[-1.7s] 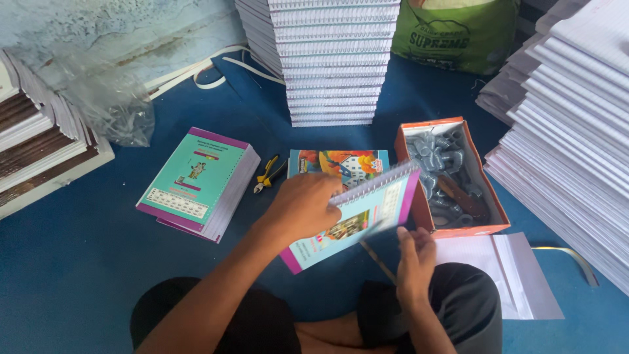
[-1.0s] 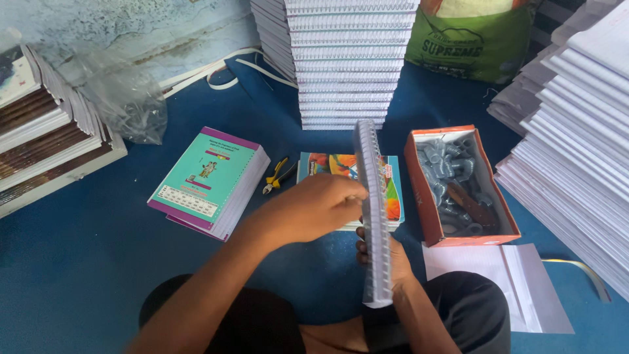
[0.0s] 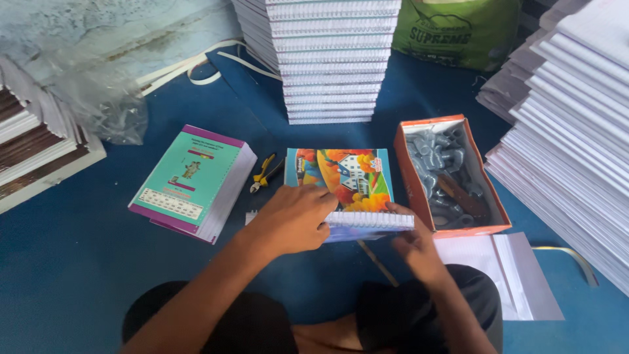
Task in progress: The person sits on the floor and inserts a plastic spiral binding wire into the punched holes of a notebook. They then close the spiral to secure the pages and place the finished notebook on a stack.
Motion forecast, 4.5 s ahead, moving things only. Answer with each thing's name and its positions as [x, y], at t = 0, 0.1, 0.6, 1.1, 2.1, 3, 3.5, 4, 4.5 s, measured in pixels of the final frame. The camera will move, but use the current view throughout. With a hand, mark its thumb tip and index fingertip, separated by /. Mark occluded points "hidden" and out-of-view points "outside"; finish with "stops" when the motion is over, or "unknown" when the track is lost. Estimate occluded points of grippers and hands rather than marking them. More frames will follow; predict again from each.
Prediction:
left hand: [325, 224]/[325, 211] [327, 224]/[327, 212] [319, 235]/[315, 212] [291, 222]/[278, 199] [290, 222]/[282, 206] [342, 214]/[342, 198] [351, 218]/[347, 196] [374, 226]/[375, 193] [401, 217]/[400, 202]
right hand: [395, 244]/[391, 211] [380, 235]/[387, 212] [379, 232]/[386, 210] [384, 226]/[394, 204] [376, 223]/[382, 209] [376, 223]/[380, 209] [377, 224]/[382, 209] [376, 225]/[381, 210] [382, 227]/[389, 205]

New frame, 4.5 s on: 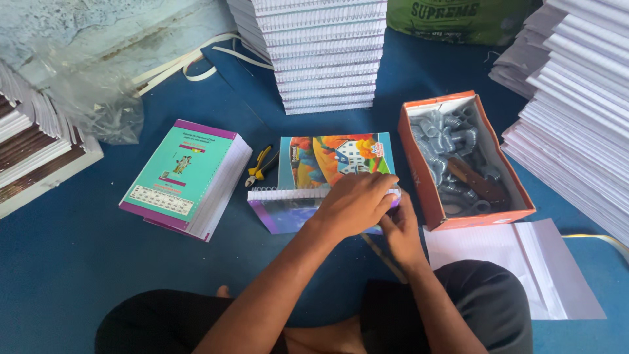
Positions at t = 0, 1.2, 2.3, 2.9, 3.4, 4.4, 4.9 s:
spiral-bound notebook with purple-edged house cover: [324, 208] [323, 210] [321, 208] [322, 213] [323, 214] [338, 218] [351, 159]
left hand: [394, 197]/[393, 181] [389, 197]/[393, 185] [391, 198]/[392, 179] [382, 207]/[378, 173] [266, 214]/[254, 188] [285, 227]/[279, 212] [289, 169]/[281, 153]
right hand: [378, 213]/[384, 189] [400, 199]/[396, 201] [408, 184]/[401, 187] [399, 197]/[395, 184] [376, 213]/[377, 201] [378, 230]/[384, 220] [398, 173]/[402, 161]

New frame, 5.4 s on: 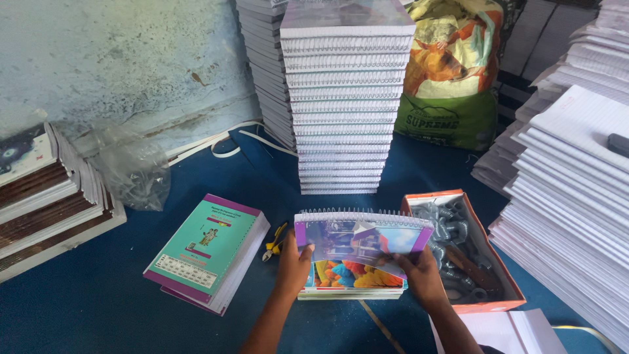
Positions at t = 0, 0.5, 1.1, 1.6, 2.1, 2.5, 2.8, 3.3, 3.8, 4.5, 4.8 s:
spiral-bound notebook with purple-edged house cover: [362, 239] [362, 239] [360, 238] [366, 201] [336, 244] [339, 259] [347, 263] [350, 264] [349, 262] [363, 174] [371, 58]
left hand: [312, 245]/[305, 230] [379, 232]/[384, 208] [375, 224]/[376, 214] [336, 185]/[330, 171] [303, 239]/[294, 224] [272, 256]/[288, 253] [281, 248]/[296, 263] [295, 266]/[302, 263] [300, 261]/[300, 265] [294, 176]/[294, 174] [288, 61]/[291, 66]
right hand: [397, 255]/[401, 245] [397, 258]/[397, 246] [409, 247]/[423, 234] [422, 262]/[372, 257] [376, 274]/[379, 255] [386, 262]/[380, 247] [397, 257]/[389, 245] [399, 254]/[392, 255] [402, 270]/[394, 264] [441, 194]/[429, 184] [457, 67]/[443, 63]

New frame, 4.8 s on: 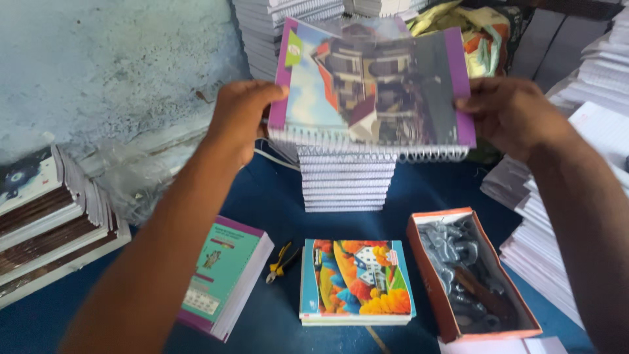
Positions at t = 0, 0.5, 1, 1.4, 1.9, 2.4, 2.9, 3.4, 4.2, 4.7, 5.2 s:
spiral-bound notebook with purple-edged house cover: [371, 90] [366, 8] [346, 29] [342, 36] [339, 37] [341, 35] [349, 30] [349, 30] hidden hidden hidden
left hand: [281, 92]/[285, 96] [289, 6]/[290, 14] [284, 27]/[279, 33] [280, 35]/[278, 39] [275, 40]/[273, 45] [271, 31]/[273, 45] [273, 129]/[273, 125] [310, 257]/[312, 247] [314, 304]/[315, 292] stops
right hand: [465, 98]/[450, 92] [446, 4]/[436, 7] [411, 20]/[404, 23] [406, 27]/[401, 32] [402, 34]/[399, 42] [407, 22]/[396, 43] [435, 90]/[420, 101] [387, 218]/[375, 223] [352, 281]/[351, 284] stops

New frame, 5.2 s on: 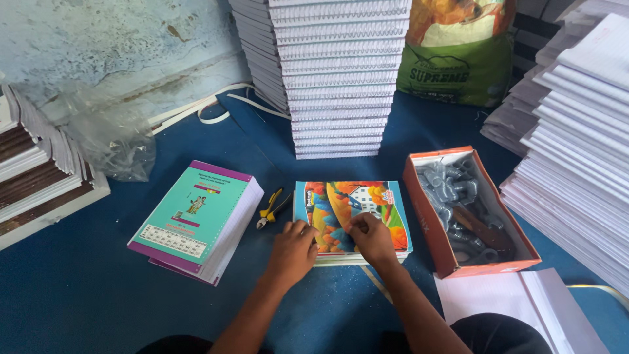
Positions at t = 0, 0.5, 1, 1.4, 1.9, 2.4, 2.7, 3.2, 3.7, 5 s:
left hand: [316, 246]/[316, 234] [315, 244]/[319, 227] [314, 248]/[317, 230] [267, 217]/[261, 206] [242, 212]/[214, 192] [238, 217]/[221, 199] stops
right hand: [350, 227]/[350, 223] [348, 228]/[351, 223] [346, 228]/[349, 223] [344, 229]/[349, 223] [344, 229]/[350, 225] [346, 230]/[351, 226] [347, 230]/[351, 226] [347, 229]/[351, 226] [326, 206]/[329, 205] [268, 186]/[257, 182]

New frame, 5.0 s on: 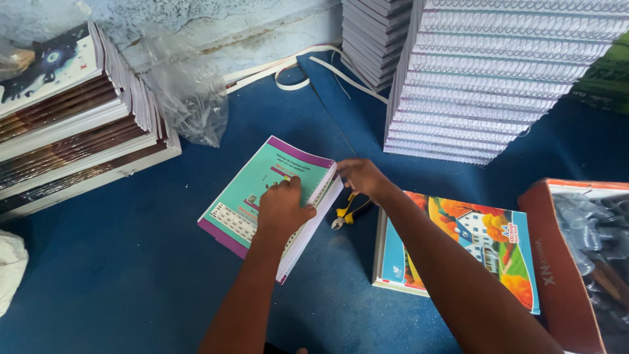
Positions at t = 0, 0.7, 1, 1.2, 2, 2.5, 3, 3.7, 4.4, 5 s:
unbound teal notebook with purple edges: [267, 197] [267, 197] [268, 199] [266, 199] [279, 198] [369, 288] outside outside outside outside
left hand: [311, 211]/[295, 187] [317, 206]/[299, 185] [313, 198]/[301, 189] [305, 189]/[297, 188] [289, 163]/[276, 163] [389, 267]/[374, 245] [414, 314]/[409, 288] [421, 313]/[417, 284] [434, 324]/[414, 277] [439, 336]/[421, 295]
right hand: [348, 176]/[334, 168] [347, 170]/[334, 163] [343, 160]/[335, 160] [341, 162]/[333, 156] [373, 190]/[367, 174] [407, 231]/[397, 197] [494, 292]/[505, 256] [508, 345]/[539, 316] [517, 343]/[532, 308] [512, 341]/[526, 308]

